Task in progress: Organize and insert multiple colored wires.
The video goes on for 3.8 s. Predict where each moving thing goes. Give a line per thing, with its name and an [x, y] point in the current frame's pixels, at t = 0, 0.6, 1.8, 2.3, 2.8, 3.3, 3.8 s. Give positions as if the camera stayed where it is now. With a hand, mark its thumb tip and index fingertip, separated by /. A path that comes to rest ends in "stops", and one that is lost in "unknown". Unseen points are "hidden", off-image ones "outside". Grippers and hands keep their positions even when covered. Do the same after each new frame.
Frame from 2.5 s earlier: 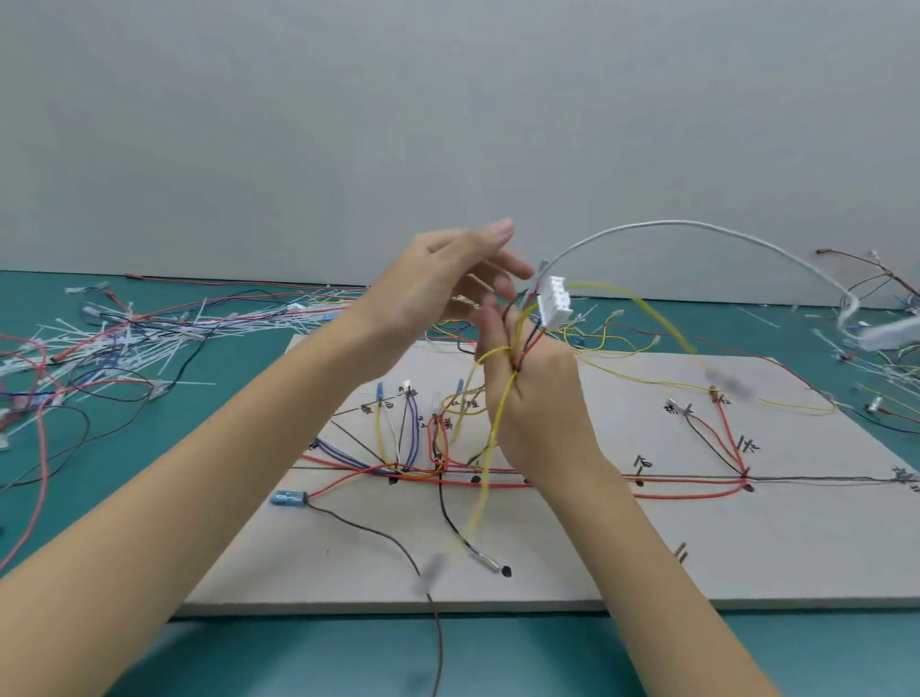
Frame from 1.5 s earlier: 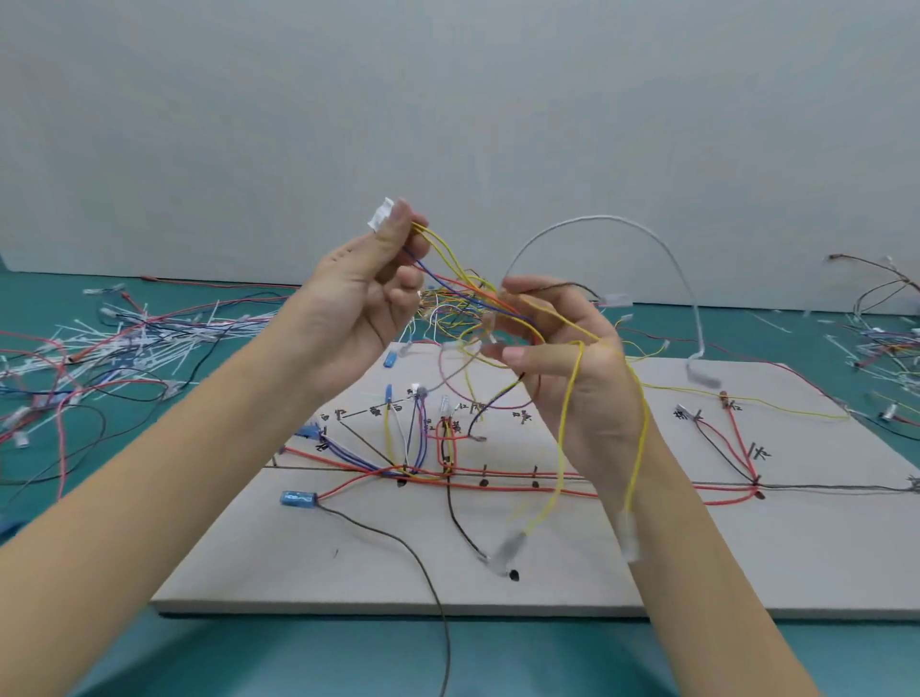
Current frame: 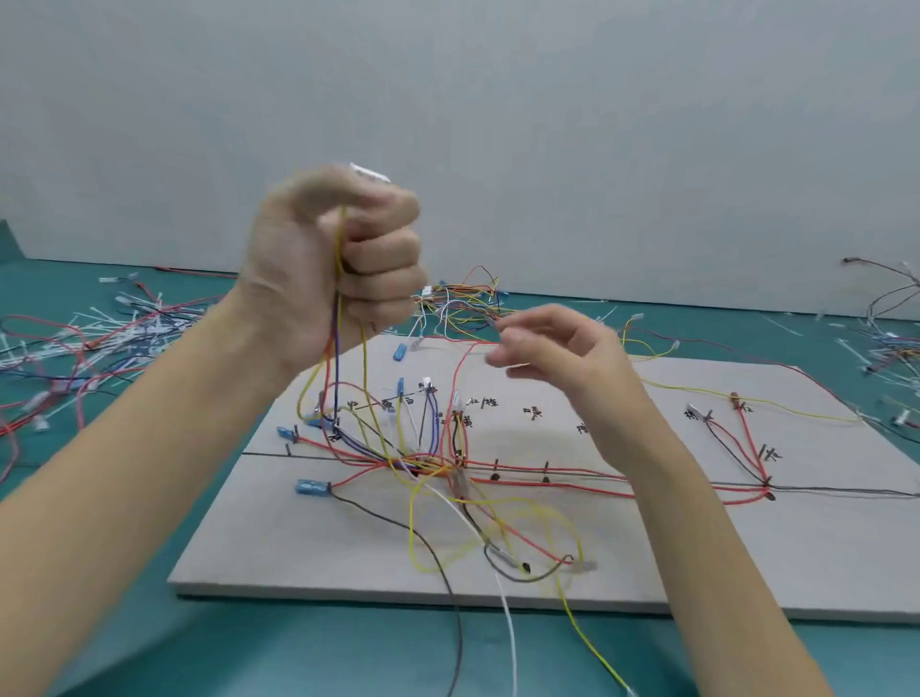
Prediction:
multicolored wire bundle with white connector: [377, 424] [410, 390] [410, 391] [449, 369] [591, 358] [600, 390] [601, 395]
left hand: [395, 194]/[341, 229] [370, 101]/[419, 229] [302, 91]/[372, 145] [382, 157]/[414, 143] [455, 312]/[466, 324] [457, 410]/[418, 433] [462, 439]/[432, 449]
right hand: [497, 338]/[498, 330] [456, 385]/[471, 416] [464, 407]/[461, 424] [409, 448]/[431, 353] [565, 318]/[576, 300] [598, 338]/[609, 343] [597, 343]/[603, 349]

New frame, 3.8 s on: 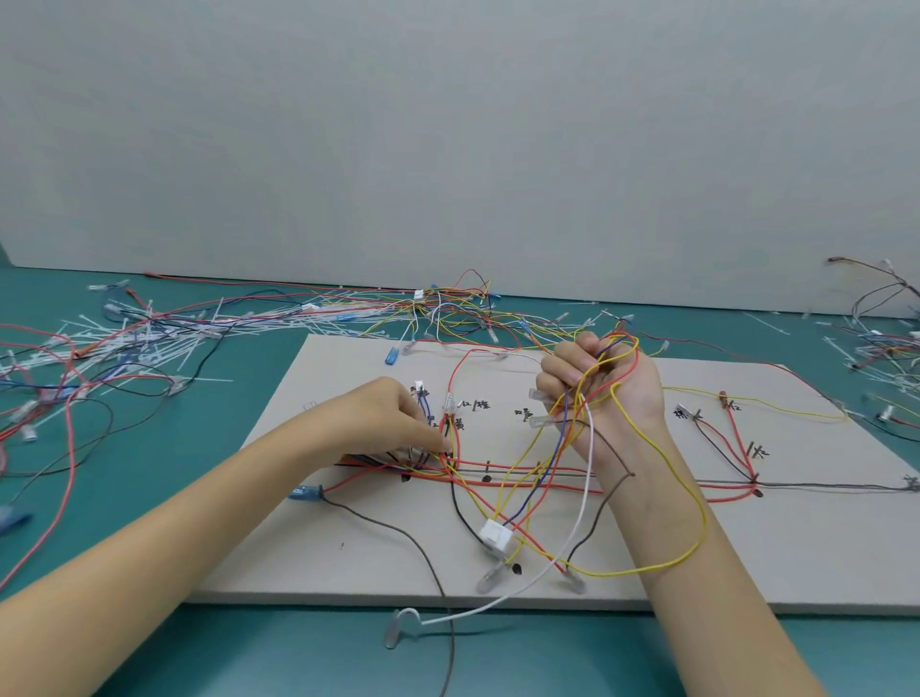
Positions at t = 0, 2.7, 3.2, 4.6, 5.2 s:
multicolored wire bundle with white connector: [589, 395] [539, 381] [488, 397] [402, 437] [400, 446]
left hand: [454, 442]/[424, 452] [455, 351]/[483, 426] [356, 352]/[362, 354] [341, 407]/[335, 430] [265, 457]/[272, 449]
right hand: [585, 344]/[591, 350] [549, 360]/[516, 342] [560, 423]/[533, 422] [504, 403]/[488, 425] [529, 437]/[534, 445]

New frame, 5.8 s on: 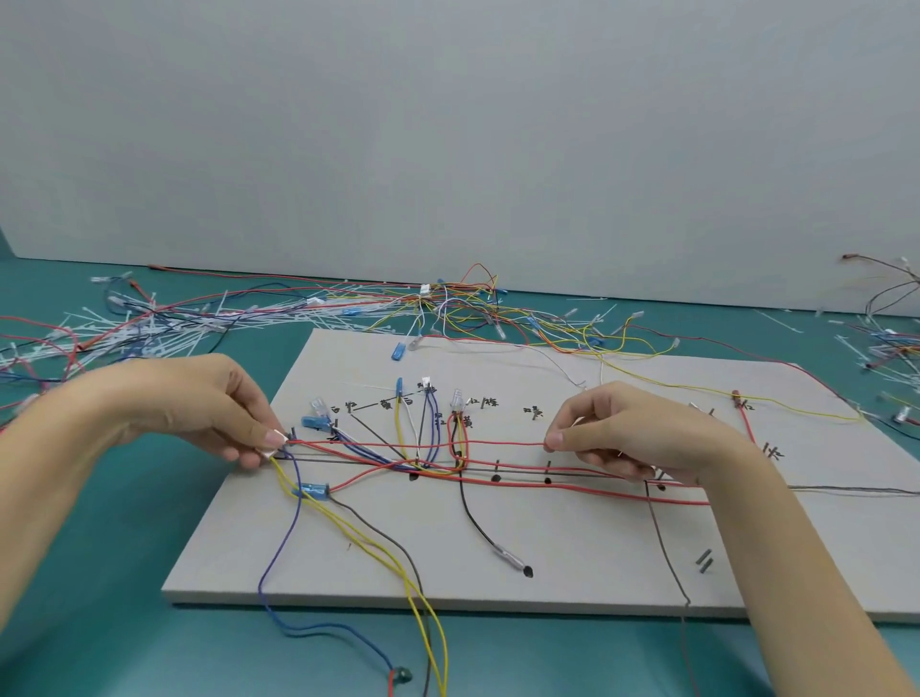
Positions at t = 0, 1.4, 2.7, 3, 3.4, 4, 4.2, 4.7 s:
multicolored wire bundle with white connector: [410, 453] [429, 466] [454, 465] [454, 466] [460, 471] stops
left hand: [276, 456]/[276, 451] [431, 435]/[438, 436] [469, 452]/[478, 455] [468, 457]/[480, 459] [469, 455]/[475, 456] [467, 462]/[543, 462] [496, 468]/[547, 464] [515, 465]/[553, 462]
right hand: [548, 443]/[550, 452] [583, 471]/[604, 473] [606, 447]/[592, 441] [605, 457]/[591, 449] [603, 460]/[589, 448] [584, 435]/[604, 429] [599, 399]/[589, 408] [604, 429]/[575, 410]

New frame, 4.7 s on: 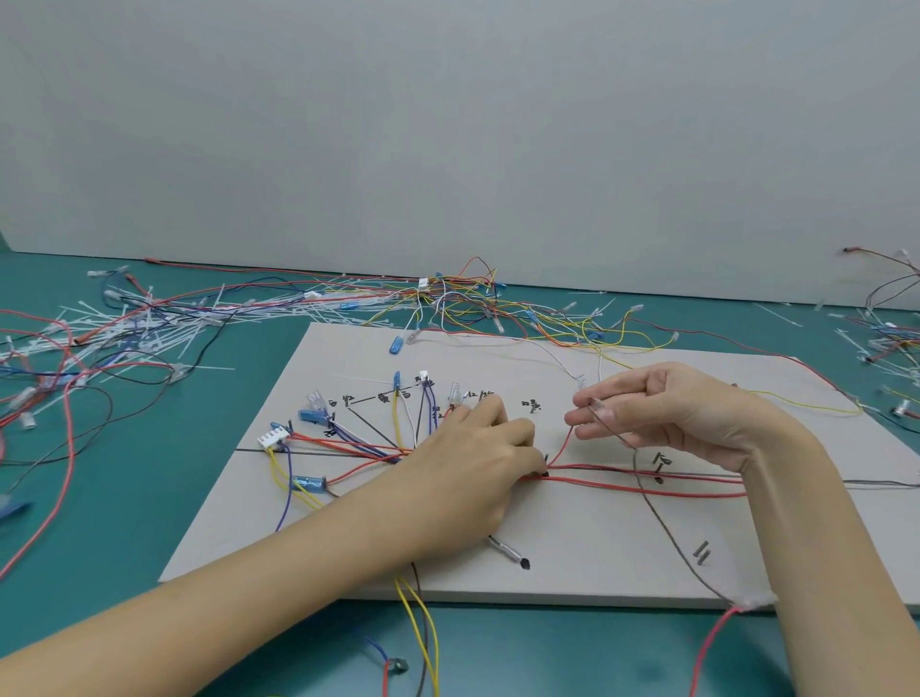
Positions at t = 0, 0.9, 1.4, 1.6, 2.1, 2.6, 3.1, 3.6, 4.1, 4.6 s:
left hand: [512, 458]/[550, 455] [534, 463]/[563, 457] [532, 467]/[561, 459] [530, 470]/[559, 460] [527, 468]/[559, 461] stops
right hand: [602, 421]/[573, 403] [599, 423]/[595, 426] [603, 425]/[590, 425] [602, 427]/[584, 424] [604, 429]/[600, 426] [617, 429]/[604, 422] [617, 422]/[604, 409] [597, 434]/[590, 425] [599, 409]/[600, 416] [606, 404]/[604, 411]

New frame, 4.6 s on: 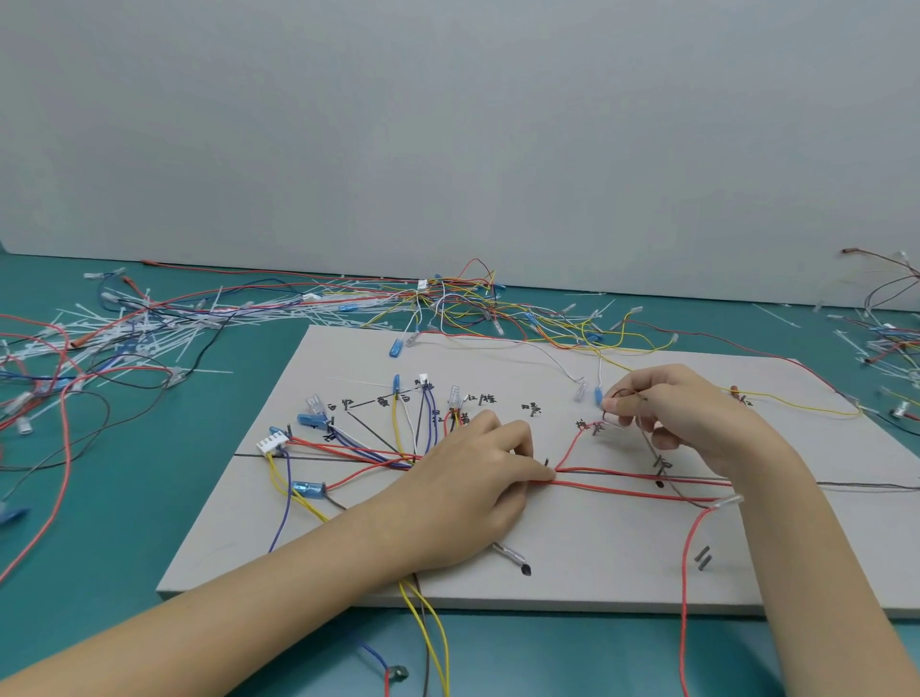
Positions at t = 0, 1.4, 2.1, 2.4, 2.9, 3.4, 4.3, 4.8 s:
left hand: [522, 475]/[560, 467] [525, 448]/[533, 445] [525, 454]/[534, 435] [532, 460]/[547, 452] [528, 473]/[553, 458] [550, 483]/[558, 475] [522, 479]/[562, 474] [525, 478]/[569, 470]
right hand: [606, 407]/[605, 414] [534, 432]/[529, 442] [533, 457]/[548, 464] [527, 471]/[539, 476] [557, 451]/[529, 460] [556, 419]/[537, 426] [611, 553]/[617, 549] [627, 536]/[608, 535]

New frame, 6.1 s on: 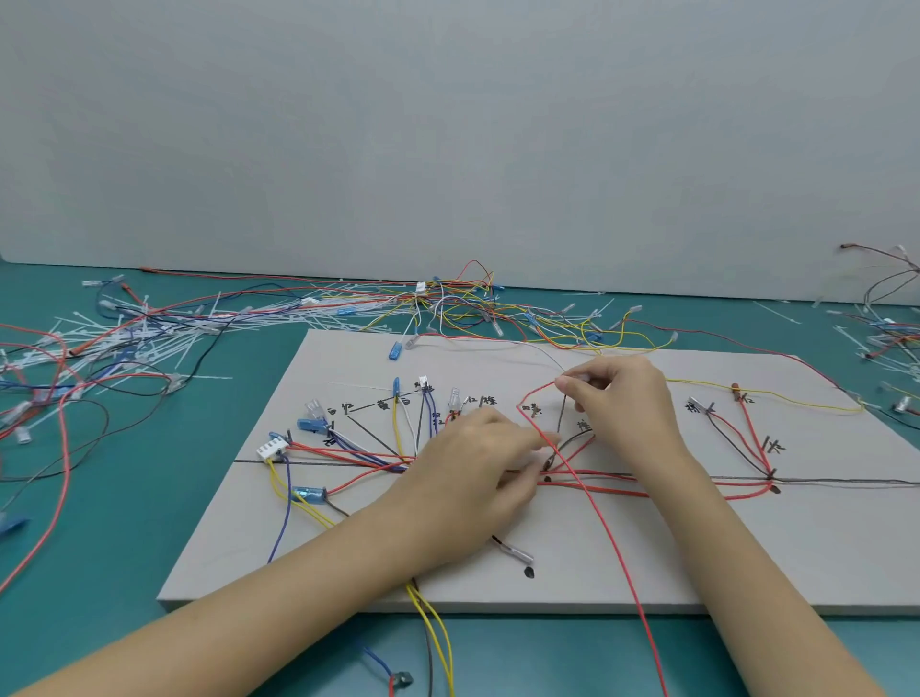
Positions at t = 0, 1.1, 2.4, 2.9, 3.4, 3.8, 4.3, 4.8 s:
left hand: [538, 459]/[552, 446] [319, 274]/[385, 326] [320, 295]/[378, 371] [567, 534]/[513, 558] [588, 531]/[542, 552] [596, 539]/[541, 556] [528, 484]/[562, 462] [556, 448]/[554, 452]
right hand: [558, 376]/[557, 382] [511, 375]/[525, 403] [487, 388]/[483, 409] [500, 388]/[494, 409] [478, 459]/[517, 464] [497, 461]/[510, 472] [544, 479]/[541, 479] [573, 491]/[588, 489]

